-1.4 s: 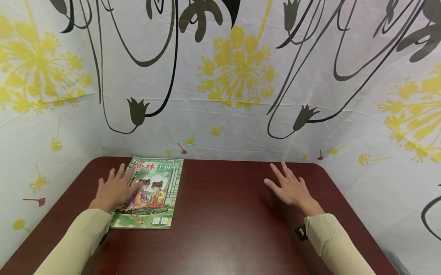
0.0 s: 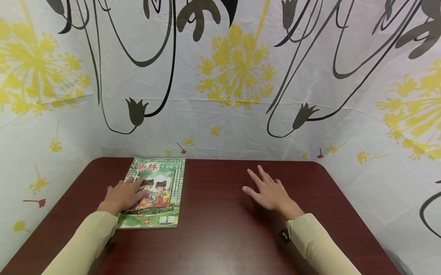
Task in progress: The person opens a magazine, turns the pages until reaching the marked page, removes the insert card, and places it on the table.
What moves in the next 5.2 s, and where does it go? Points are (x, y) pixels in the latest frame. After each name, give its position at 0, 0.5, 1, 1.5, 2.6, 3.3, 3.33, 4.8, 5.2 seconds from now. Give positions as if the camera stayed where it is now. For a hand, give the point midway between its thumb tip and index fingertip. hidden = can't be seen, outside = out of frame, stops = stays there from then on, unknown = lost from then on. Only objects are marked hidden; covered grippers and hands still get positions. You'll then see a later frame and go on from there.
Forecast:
green illustrated magazine: (154, 190) (163, 190) (172, 190) (180, 190) (193, 190) (200, 192) (201, 192) (219, 192) (219, 192)
left hand: (149, 186) (159, 185) (168, 186) (177, 186) (190, 187) (198, 188) (198, 188) (210, 197) unknown
right hand: (250, 179) (242, 181) (236, 183) (228, 187) (211, 198) (215, 202) (215, 203) (237, 203) unknown

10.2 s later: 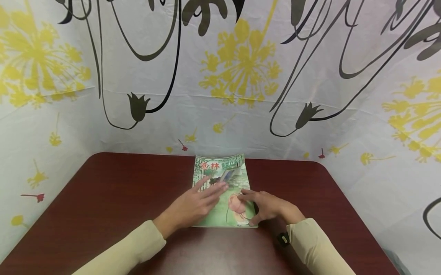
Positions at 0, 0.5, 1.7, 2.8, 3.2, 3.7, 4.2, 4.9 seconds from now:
green illustrated magazine: (221, 190) (216, 190) (202, 189) stops
left hand: (218, 199) (205, 201) (201, 200) (210, 208) (216, 216) (214, 213) (214, 203) (216, 197)
right hand: (248, 211) (249, 212) (250, 212) (249, 211) (246, 207) (246, 201) (257, 189) (251, 212)

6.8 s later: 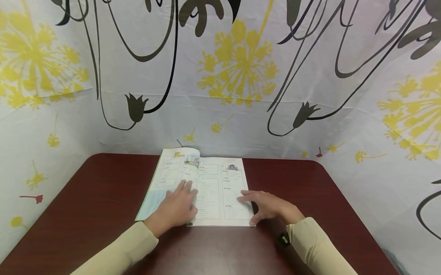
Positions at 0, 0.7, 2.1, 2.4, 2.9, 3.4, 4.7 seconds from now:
left hand: (198, 199) (215, 205) (217, 195) (217, 196) (211, 200) (210, 203) (201, 204)
right hand: (250, 212) (246, 209) (253, 198) (250, 206) (249, 210) (249, 211) unknown

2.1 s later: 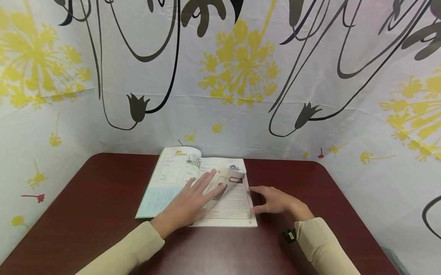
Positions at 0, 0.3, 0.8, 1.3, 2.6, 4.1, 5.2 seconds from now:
left hand: (218, 195) (218, 196) (212, 201) (211, 204) (202, 204) (205, 199) (224, 208)
right hand: (254, 199) (251, 207) (250, 211) (250, 212) unknown

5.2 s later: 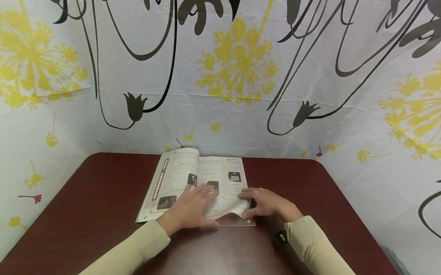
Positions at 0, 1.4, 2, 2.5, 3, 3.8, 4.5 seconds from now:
left hand: (222, 207) (218, 195) (212, 201) (208, 198) (204, 199) (198, 199) (199, 197)

